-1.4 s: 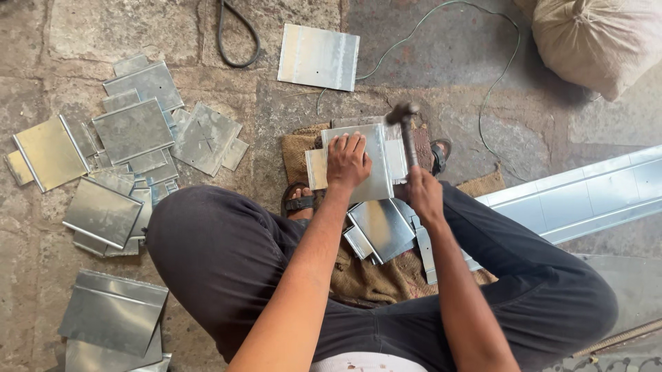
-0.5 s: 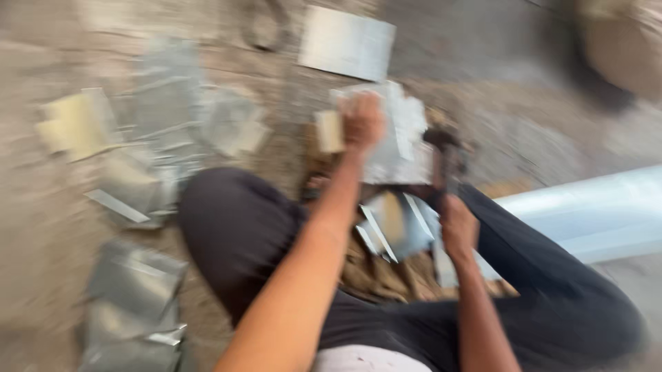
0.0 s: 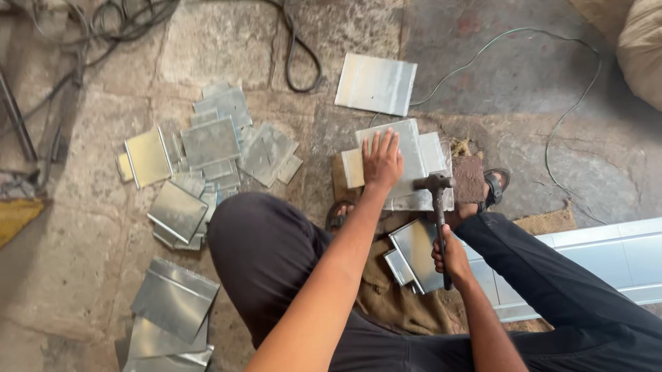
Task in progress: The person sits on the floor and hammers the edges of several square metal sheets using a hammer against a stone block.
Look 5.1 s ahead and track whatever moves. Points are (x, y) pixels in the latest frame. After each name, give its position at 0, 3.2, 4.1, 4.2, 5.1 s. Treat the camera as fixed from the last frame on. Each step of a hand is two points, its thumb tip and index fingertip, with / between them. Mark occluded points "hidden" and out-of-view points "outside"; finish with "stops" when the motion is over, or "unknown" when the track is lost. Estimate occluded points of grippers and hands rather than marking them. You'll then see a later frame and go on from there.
square metal sheet with side tabs: (393, 160) (401, 170) (387, 144) (388, 120) (372, 39)
left hand: (400, 147)/(398, 126) outside (346, 120)/(350, 130) (345, 102)/(347, 110) (392, 256)/(383, 244)
right hand: (447, 225)/(439, 249) (460, 218)/(450, 189) (456, 211)/(451, 223) (443, 216)/(441, 225) (425, 218)/(429, 223)

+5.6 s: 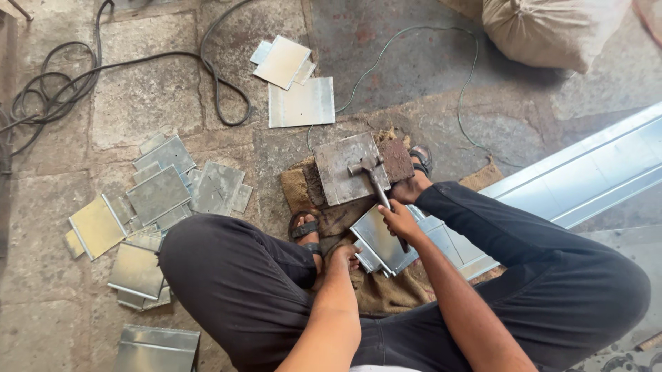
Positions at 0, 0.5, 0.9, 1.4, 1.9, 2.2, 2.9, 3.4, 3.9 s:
hammer: (380, 193) (385, 195) (381, 193) (379, 189) (365, 188) (362, 185) (409, 177) (396, 188) (398, 183)
square metal sheet with side tabs: (385, 238) (367, 227) (354, 231) (360, 230) (348, 232) (294, 229) (327, 174) (326, 164) (325, 146)
left hand: (371, 242)/(366, 246) (340, 215)/(331, 214) (327, 211)/(316, 207) (327, 208)/(321, 205) (318, 222)/(312, 222) (266, 219)/(261, 219) (289, 170)/(287, 172) (303, 161)/(271, 152) (288, 146)/(275, 140)
right hand: (376, 204)/(380, 210) (380, 201)/(379, 210) (373, 194)/(374, 204) (373, 183)/(376, 181) (351, 182)/(354, 191) (349, 183)/(355, 198) (395, 182)/(404, 194) (389, 192)/(394, 199) (399, 181)/(393, 196)

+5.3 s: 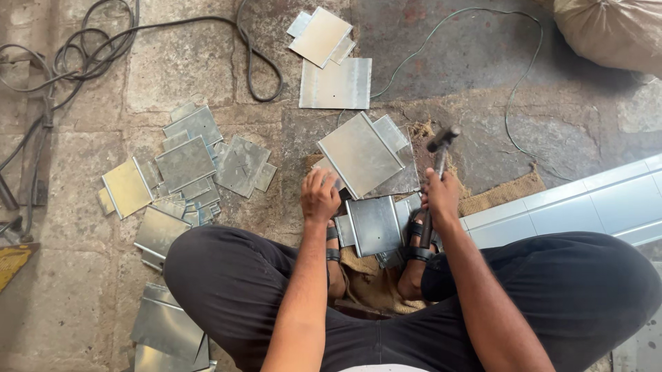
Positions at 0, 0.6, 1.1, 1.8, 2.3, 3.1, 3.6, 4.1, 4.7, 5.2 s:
hammer: (438, 170) (420, 187) (416, 195) (514, 209) (476, 172) (560, 211) (547, 148) (451, 153) (448, 154) (424, 175)
left hand: (332, 181)/(336, 172) (382, 164)/(380, 141) (378, 153)/(373, 130) (382, 150)/(373, 127) stops
right hand: (429, 171)/(429, 179) (415, 188)/(414, 203) (417, 198)/(413, 212) (481, 219)/(461, 211) (469, 201)/(454, 213) (516, 223)/(492, 205) (511, 185)/(484, 183) (457, 182)/(446, 198) (448, 182)/(442, 202) (426, 180)/(428, 190)

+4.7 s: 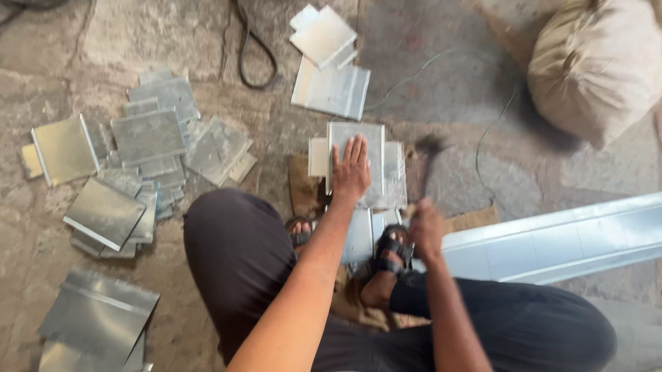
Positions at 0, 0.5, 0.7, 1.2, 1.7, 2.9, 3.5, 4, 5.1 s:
hammer: (426, 178) (404, 194) (425, 166) (396, 193) (515, 215) (566, 209) (462, 157) (408, 172) (423, 186)
square metal sheet with side tabs: (356, 159) (355, 159) (354, 160) (354, 167) (355, 170) (357, 173) (357, 175) (357, 172) (356, 180)
right hand: (422, 204)/(413, 221) (407, 199)/(403, 209) (428, 199)/(415, 214) (398, 207)/(396, 221) (470, 222)/(451, 211) (510, 225)/(481, 206) (449, 200)/(434, 204) (413, 193)/(407, 209) (419, 205)/(414, 207)

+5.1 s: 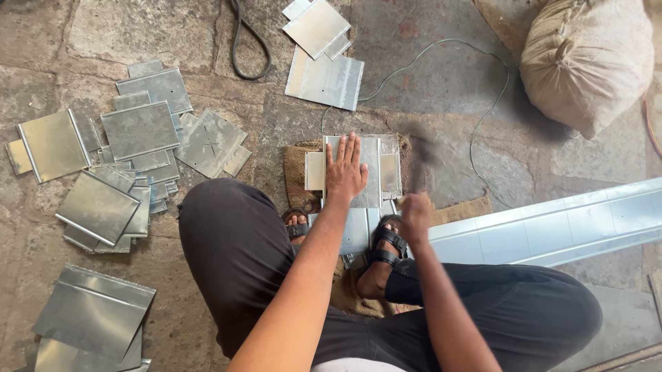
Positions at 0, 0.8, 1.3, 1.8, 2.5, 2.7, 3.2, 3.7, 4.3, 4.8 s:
hammer: (418, 176) (396, 167) (444, 142) (499, 130) (409, 194) (418, 172) (393, 201) (478, 229) (477, 231) (442, 192)
square metal sheet with side tabs: (352, 172) (352, 171) (352, 170) (352, 166) (350, 158) stops
right hand: (415, 195)/(410, 197) (404, 183)/(397, 198) (429, 172)/(417, 179) (473, 181)/(453, 187) (399, 205)/(404, 207) (418, 199)/(409, 207) (397, 212)/(395, 219) (452, 235)/(435, 225) (460, 247)/(436, 236) (445, 216)/(426, 229)

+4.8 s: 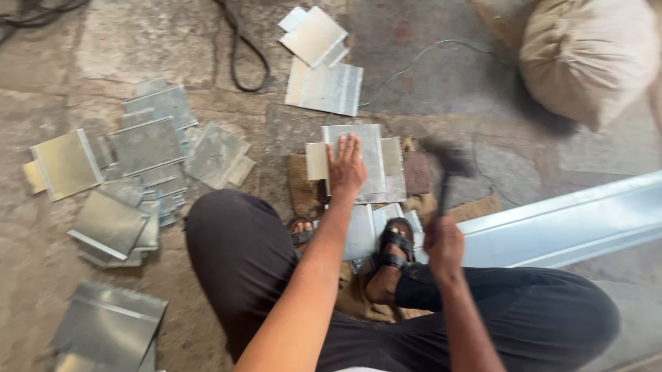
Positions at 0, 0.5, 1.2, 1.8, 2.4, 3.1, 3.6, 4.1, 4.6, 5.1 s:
hammer: (445, 193) (416, 172) (418, 161) (397, 162) (394, 188) (400, 182) (423, 176) (388, 196) (395, 188) (397, 190)
square metal sheet with side tabs: (354, 159) (353, 160) (354, 162) (354, 163) (354, 162) (349, 180) (325, 157) (330, 158) (325, 156) (339, 147)
left hand: (360, 155)/(357, 132) (359, 157)/(356, 133) (360, 162)/(358, 137) (358, 162)/(356, 138) (359, 162)/(358, 138) (369, 187)/(362, 159) (345, 154)/(326, 134) (325, 146)/(297, 122) (290, 148)/(283, 144) (319, 160)/(309, 171)
right hand: (450, 217)/(431, 231) (420, 189)/(413, 206) (426, 189)/(416, 200) (404, 180)/(395, 192) (402, 201)/(395, 215) (406, 192)/(397, 208) (419, 186)/(409, 199) (377, 208)/(381, 218) (392, 194)/(386, 206) (384, 196)/(384, 207)

